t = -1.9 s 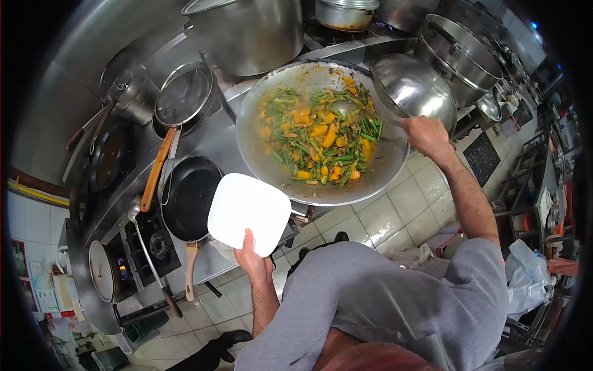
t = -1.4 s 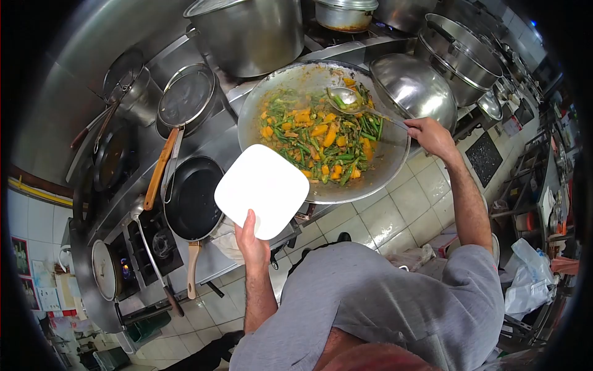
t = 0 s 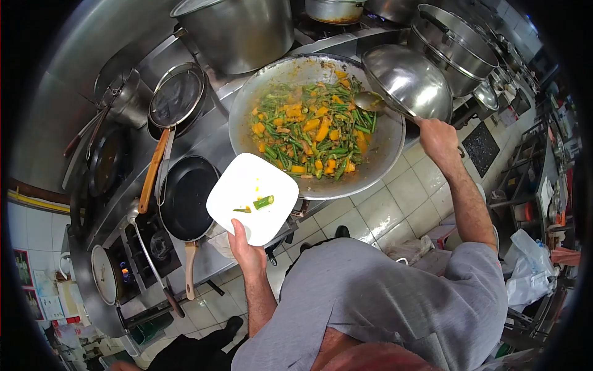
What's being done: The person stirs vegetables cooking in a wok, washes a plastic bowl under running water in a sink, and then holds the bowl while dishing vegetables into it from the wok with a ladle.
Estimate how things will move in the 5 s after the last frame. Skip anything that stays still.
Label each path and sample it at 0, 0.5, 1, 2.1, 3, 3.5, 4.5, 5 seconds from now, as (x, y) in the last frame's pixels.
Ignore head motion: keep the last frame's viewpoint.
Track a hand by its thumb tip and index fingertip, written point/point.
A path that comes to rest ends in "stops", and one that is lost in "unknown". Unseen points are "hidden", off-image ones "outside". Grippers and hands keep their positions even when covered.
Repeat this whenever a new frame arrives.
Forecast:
white square plastic bowl: (252, 198) hidden hidden (269, 199) (281, 180) (262, 189) (251, 198) (261, 194)
long metal serving ladle: (391, 109) (387, 128) (391, 135) (385, 164) (349, 136) (386, 157) (347, 167) (367, 155)
right hand: (424, 127)/(420, 124) (419, 141)/(414, 137) (426, 144)/(424, 143) (430, 163)/(420, 153) (426, 157)/(407, 141) (439, 144)/(425, 140) (395, 171)/(380, 166) (419, 165)/(408, 154)

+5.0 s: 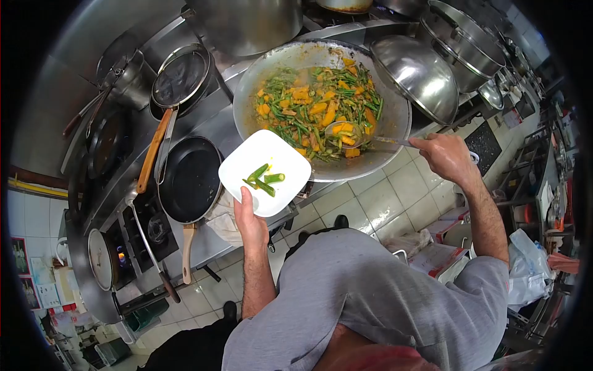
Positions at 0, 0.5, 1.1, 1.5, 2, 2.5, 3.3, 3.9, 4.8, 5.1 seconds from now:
white square plastic bowl: (265, 173) (277, 172) (295, 167) (281, 180) (276, 176) (275, 168) (293, 139) (278, 170) stops
long metal serving ladle: (374, 138) (349, 137) (357, 83) (352, 48) (340, 61) (346, 56) (336, 105) (326, 51) (327, 56) (325, 61)
left hand: (242, 188)/(246, 175) (253, 186)/(257, 172) (269, 188)/(274, 171) (257, 201)/(259, 187) (249, 193)/(256, 181) (250, 189)/(255, 177) (272, 156)/(274, 146) (257, 193)/(258, 180) stops
right hand: (426, 152)/(415, 140) (426, 160)/(412, 143) (426, 115)/(415, 100) (375, 49)/(375, 51) (376, 57)/(365, 56) (384, 59)/(376, 53) (405, 101)/(396, 92) (366, 50)/(358, 45) (361, 55)/(354, 52) (360, 57)/(352, 53)

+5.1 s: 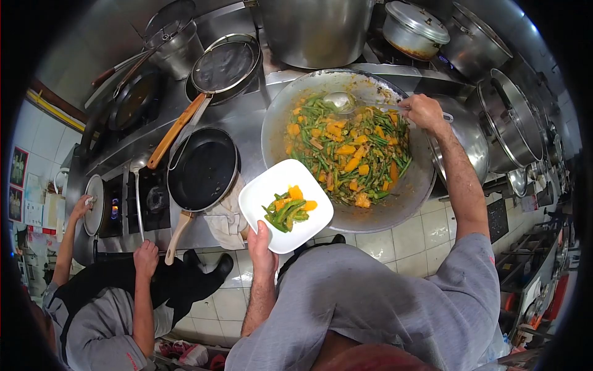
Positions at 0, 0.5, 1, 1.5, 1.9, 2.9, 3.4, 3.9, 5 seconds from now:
white square plastic bowl: (285, 206) (287, 191) (290, 192) hidden hidden (283, 189) (278, 203) (278, 204) (283, 200)
long metal serving ladle: (371, 104) (373, 110) (362, 106) (364, 112) (372, 116) (390, 127) (368, 82) (370, 108) (400, 128)
left hand: (258, 222)/(263, 206) (261, 206)/(266, 193) (263, 206)/(268, 192) unknown
right hand: (405, 113)/(399, 105) (408, 126)/(405, 118) (397, 114)/(392, 109) (399, 121)/(396, 118) (405, 131)/(404, 123) (439, 151)/(434, 144) (409, 95)/(400, 90) (397, 119)/(390, 110) (443, 146)/(432, 135)

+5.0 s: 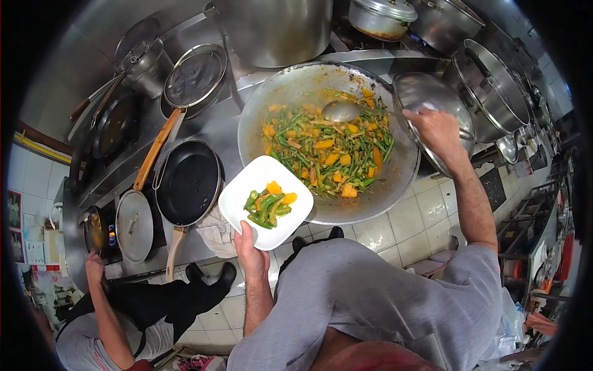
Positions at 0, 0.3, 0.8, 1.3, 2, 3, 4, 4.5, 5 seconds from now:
white square plastic bowl: (266, 202) (267, 202) (270, 202) (272, 202) (274, 201) hidden (295, 175) (262, 192) (262, 194)
long metal serving ladle: (374, 112) (381, 106) (372, 134) (398, 124) (381, 131) (341, 130) (358, 137) (391, 157) (357, 153)
right hand: (421, 123)/(408, 114) (431, 117)/(417, 108) (412, 143)/(406, 132) (436, 141)/(431, 132) (423, 143)/(419, 135) (374, 135)/(368, 128) (428, 162)/(415, 146) (433, 168)/(427, 162) (399, 162)/(393, 153)

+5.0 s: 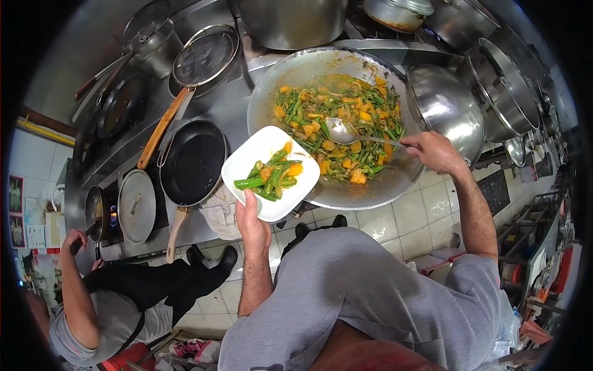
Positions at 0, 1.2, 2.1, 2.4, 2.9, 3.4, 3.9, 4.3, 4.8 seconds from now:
white square plastic bowl: (271, 173) (265, 179) (270, 173) (273, 174) (271, 175) (274, 175) (282, 171) (295, 159) (309, 155)
long metal serving ladle: (369, 138) (383, 84) (380, 96) (381, 98) (383, 98) (382, 94) (391, 97) (389, 100) (362, 125)
left hand: (246, 190)/(251, 176) (239, 199)/(245, 186) (246, 191)/(250, 177) (248, 192)/(252, 177) (247, 193)/(251, 178) (249, 193)/(253, 178) (256, 186)/(261, 172) (269, 172)/(275, 159) (280, 166)/(288, 153)
right hand: (411, 151)/(405, 141) (407, 83)/(405, 81) (410, 110)/(405, 100) (411, 112)/(404, 103) (415, 115)/(409, 106) (413, 110)/(409, 102) (420, 115)/(417, 106) (431, 124)/(426, 111) (426, 152)/(412, 136)

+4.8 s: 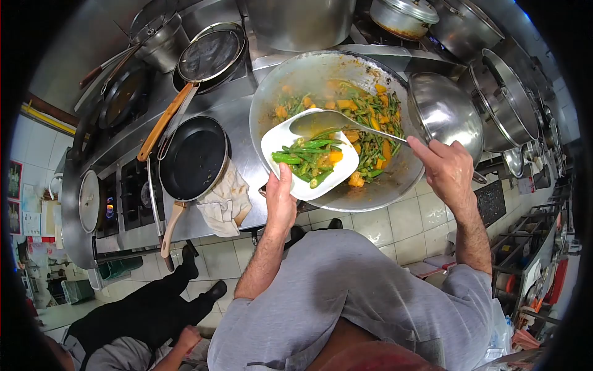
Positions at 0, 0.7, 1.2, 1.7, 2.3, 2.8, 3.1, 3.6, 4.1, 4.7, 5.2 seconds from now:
white square plastic bowl: (309, 155) (291, 166) (271, 175) (273, 176) (269, 177) (267, 177) (273, 168) (301, 141) (314, 145) (270, 165) (253, 170)
long metal serving ladle: (363, 128) (389, 76) (381, 88) (371, 84) (357, 74) (354, 75) (359, 75) (360, 111) (370, 125) (404, 103) (393, 72)
left hand: (281, 164)/(289, 152) (264, 181)/(268, 167) (245, 193)/(251, 179) (247, 194)/(252, 181) (243, 196)/(248, 182) (242, 195)/(248, 181) (249, 184)/(254, 171) (275, 152)/(282, 141) (286, 155)/(295, 144) (243, 184)/(251, 169) (229, 189)/(236, 176)
right hand: (425, 157)/(412, 141) (420, 90)/(415, 85) (408, 93)/(404, 93) (398, 90)/(393, 86) (385, 81)/(380, 77) (379, 83)/(376, 76) (384, 87)/(383, 79) (415, 131)/(411, 119) (438, 152)/(425, 137) (416, 106)/(417, 105) (415, 74)/(415, 74)

